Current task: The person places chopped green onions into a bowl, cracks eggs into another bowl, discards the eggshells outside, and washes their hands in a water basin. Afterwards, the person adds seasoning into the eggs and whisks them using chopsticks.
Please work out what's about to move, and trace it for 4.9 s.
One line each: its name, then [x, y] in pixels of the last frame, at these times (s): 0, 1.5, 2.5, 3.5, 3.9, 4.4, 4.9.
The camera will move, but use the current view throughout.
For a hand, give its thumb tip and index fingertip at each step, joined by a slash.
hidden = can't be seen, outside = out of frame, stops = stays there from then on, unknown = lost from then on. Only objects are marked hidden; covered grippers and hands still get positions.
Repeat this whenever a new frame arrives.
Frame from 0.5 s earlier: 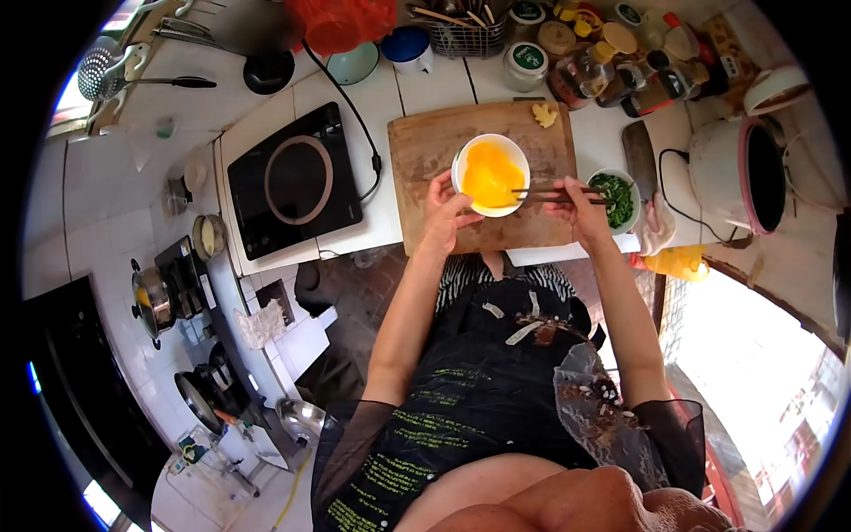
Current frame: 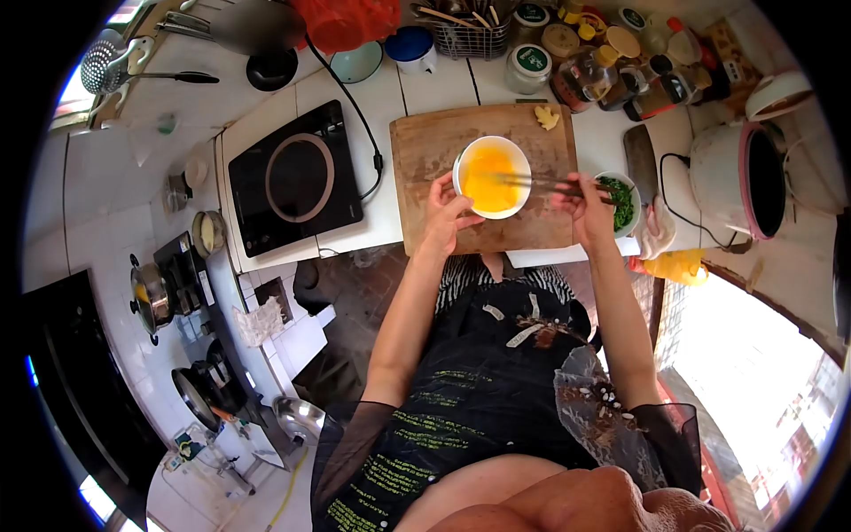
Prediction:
white bowl of eggs: [492, 177] [490, 179] [493, 177] [493, 182] [493, 182] [491, 180] [481, 156]
pair of dark chopsticks: [552, 185] [552, 191] [558, 201] [559, 191] [558, 184] [560, 196] [540, 148]
left hand: [473, 198]/[457, 175] [471, 199]/[457, 176] [472, 199]/[458, 177] [472, 204]/[458, 181] [472, 204]/[458, 181] [469, 203]/[454, 179] [455, 174]/[448, 158]
right hand: [590, 174]/[574, 174] [591, 175]/[574, 175] [575, 185]/[561, 190] [577, 188]/[562, 192] [580, 186]/[565, 190] [581, 182]/[565, 186] [563, 117]/[547, 128]

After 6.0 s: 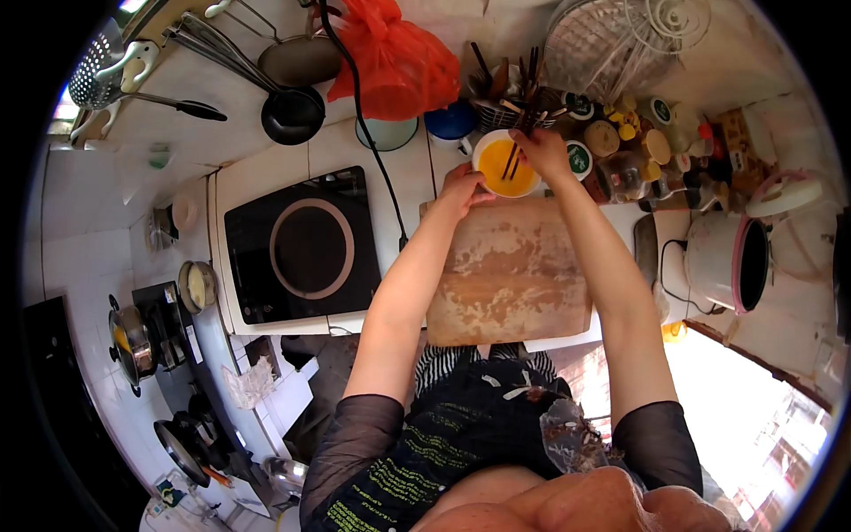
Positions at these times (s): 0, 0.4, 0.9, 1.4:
left hand: [486, 175]/[486, 167] [477, 189]/[468, 184] [562, 329]/[557, 336] [606, 360]/[605, 347]
right hand: [512, 133]/[522, 143] [547, 186]/[545, 183] [639, 331]/[641, 335] [669, 330]/[670, 324]

